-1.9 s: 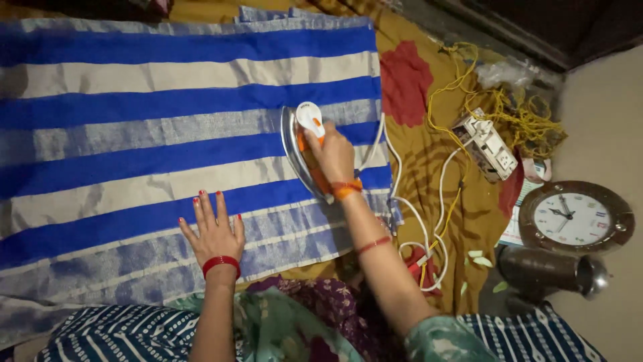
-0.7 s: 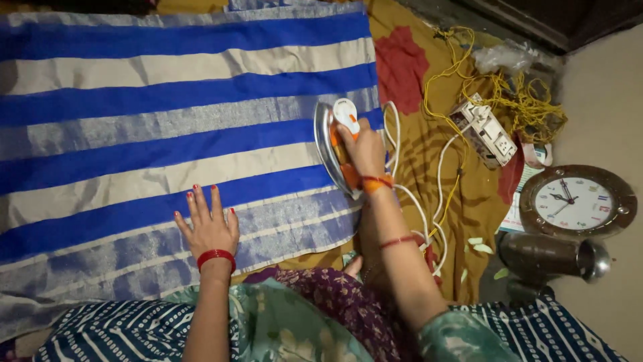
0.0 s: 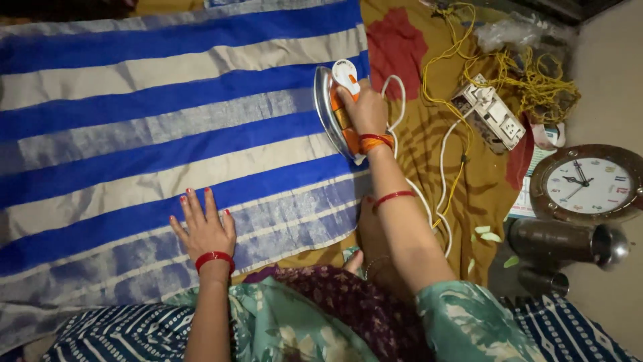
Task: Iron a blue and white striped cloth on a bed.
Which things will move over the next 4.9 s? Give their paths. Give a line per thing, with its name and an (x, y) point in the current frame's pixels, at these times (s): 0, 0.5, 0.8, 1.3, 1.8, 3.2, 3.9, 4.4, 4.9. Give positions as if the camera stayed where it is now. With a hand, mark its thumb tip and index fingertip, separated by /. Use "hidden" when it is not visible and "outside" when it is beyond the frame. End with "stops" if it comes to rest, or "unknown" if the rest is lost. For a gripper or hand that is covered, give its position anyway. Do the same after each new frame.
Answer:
orange and white electric iron: (342, 111) (344, 127) (343, 113) (332, 139) (318, 146) (281, 133) (263, 178) (231, 134) (217, 180)
left hand: (224, 214)/(204, 190) (225, 213)/(206, 190) (224, 213)/(206, 190) (226, 212)/(206, 188) (224, 213)/(207, 190) (146, 202)/(109, 187) (162, 196)/(136, 164) (164, 202)/(133, 167) (152, 202)/(120, 172)
right hand: (338, 90)/(357, 92) (342, 108)/(361, 108) (340, 92)/(357, 92) (325, 117)/(343, 119) (311, 127)/(329, 127) (268, 115)/(288, 110) (254, 172)/(276, 163) (214, 116)/(235, 110) (206, 174)/(231, 162)

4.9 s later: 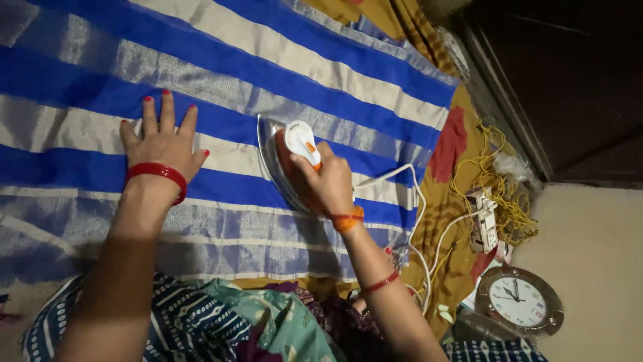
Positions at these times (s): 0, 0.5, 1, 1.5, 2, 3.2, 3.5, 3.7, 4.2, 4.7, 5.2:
orange and white electric iron: (295, 166) (281, 149) (262, 138) (243, 163) (226, 127) (226, 127) (250, 164) (246, 147) (254, 140) (265, 145) (305, 183)
left hand: (204, 152)/(191, 106) (195, 152)/(184, 106) (200, 152)/(186, 104) (190, 149)/(173, 100) (195, 147)/(173, 94) (194, 141)/(169, 90) (190, 140)/(163, 88) (191, 142)/(167, 92) (192, 138)/(170, 91) (215, 142)/(210, 107) (222, 142)/(217, 106)
right hand: (293, 156)/(314, 156) (280, 139)/(300, 136) (257, 128)/(281, 123) (236, 157)/(260, 144) (216, 115)/(246, 109) (215, 108)/(245, 108) (240, 153)/(269, 153) (239, 132)/(266, 130) (248, 122)/(274, 125) (258, 126)/(283, 129) (302, 167)/(320, 169)

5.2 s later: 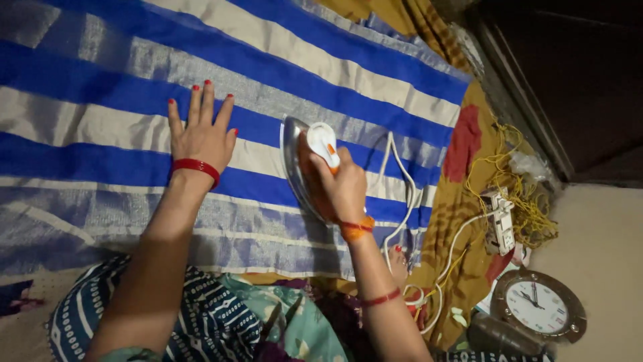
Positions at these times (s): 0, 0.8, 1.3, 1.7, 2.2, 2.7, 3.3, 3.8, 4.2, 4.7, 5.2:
orange and white electric iron: (314, 171) (359, 171) (386, 169) (401, 185) (419, 160) (407, 187) (391, 197) (379, 206) (344, 209) (304, 194) (293, 225)
left hand: (234, 131)/(229, 96) (249, 150)/(241, 114) (246, 158)/(241, 123) (254, 170)/(243, 136) (254, 173)/(245, 141) (253, 174)/(244, 142) (264, 185)/(258, 153) (275, 219)/(268, 179) (200, 217)/(161, 148) (194, 212)/(161, 139) (141, 176)/(132, 130)
right hand: (312, 155)/(330, 157) (360, 158)/(374, 154) (391, 151)/(405, 154) (406, 169)/(416, 177) (428, 142)/(435, 152) (413, 173)/(420, 182) (397, 180)/(404, 185) (386, 191)/(395, 191) (345, 210)/(357, 193) (297, 193)/(311, 176) (284, 234)/(294, 210)

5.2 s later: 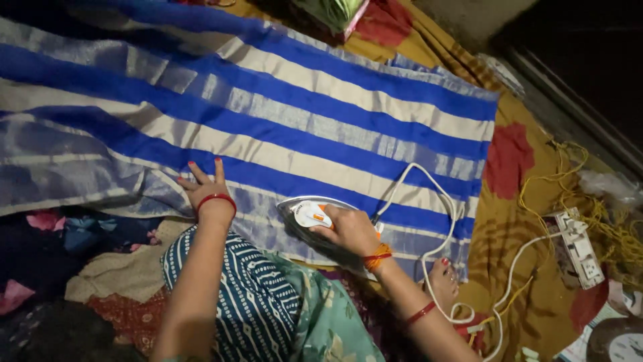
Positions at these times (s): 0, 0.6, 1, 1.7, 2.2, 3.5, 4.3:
orange and white electric iron: (321, 223) (296, 223) (289, 209) (286, 215) (291, 217) (274, 151) (277, 156)
left hand: (218, 190)/(215, 158) (208, 186)/(215, 155) (215, 193)/(215, 156) (215, 187)/(219, 157) (219, 190)/(221, 156) (244, 138)/(232, 109) (247, 144)/(233, 114)
right hand: (312, 229)/(324, 212) (283, 229)/(294, 207) (267, 213)/(283, 199) (267, 219)/(282, 201) (283, 227)/(290, 202) (273, 152)/(286, 142) (277, 149)/(294, 150)

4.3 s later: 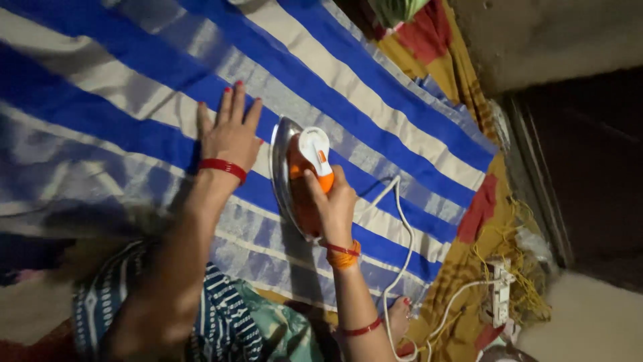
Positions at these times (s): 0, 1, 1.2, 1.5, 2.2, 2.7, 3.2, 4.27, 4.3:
orange and white electric iron: (303, 177) (336, 167) (343, 152) (372, 97) (372, 147) (394, 99) (409, 167) (428, 172) (429, 170)
left hand: (260, 141)/(256, 98) (258, 143)/(256, 104) (262, 143)/(260, 105) (267, 140)/(265, 101) (259, 142)/(257, 102) (262, 139)/(259, 100) (258, 148)/(254, 108) (265, 149)/(260, 111) (265, 149)/(261, 110)
right hand: (309, 171)/(323, 176) (342, 154)/(352, 152) (353, 141)/(361, 144) (381, 80)/(389, 88) (382, 133)/(391, 137) (409, 78)/(421, 83) (418, 154)/(426, 151) (440, 159)/(444, 163) (442, 156)/(446, 161)

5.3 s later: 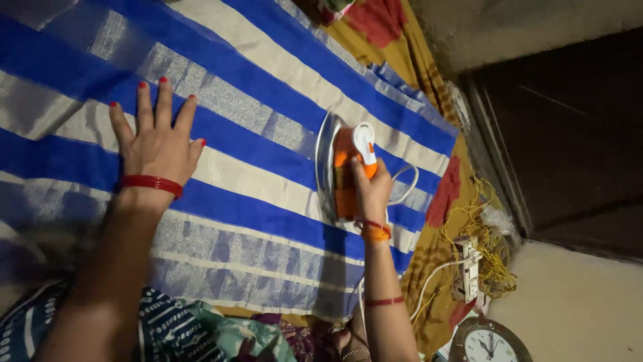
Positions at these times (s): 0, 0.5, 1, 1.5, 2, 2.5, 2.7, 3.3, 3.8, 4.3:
orange and white electric iron: (346, 169) (352, 146) (330, 182) (333, 166) (320, 186) (310, 186) (302, 205) (326, 150) (306, 191) (312, 151)
right hand: (355, 159)/(362, 158) (361, 131)/(369, 136) (340, 172)/(349, 170) (341, 156)/(348, 155) (329, 183)/(340, 178) (319, 179)/(328, 177) (308, 199)/(318, 196) (332, 142)/(343, 142) (315, 187)/(326, 183) (319, 144)/(330, 142)

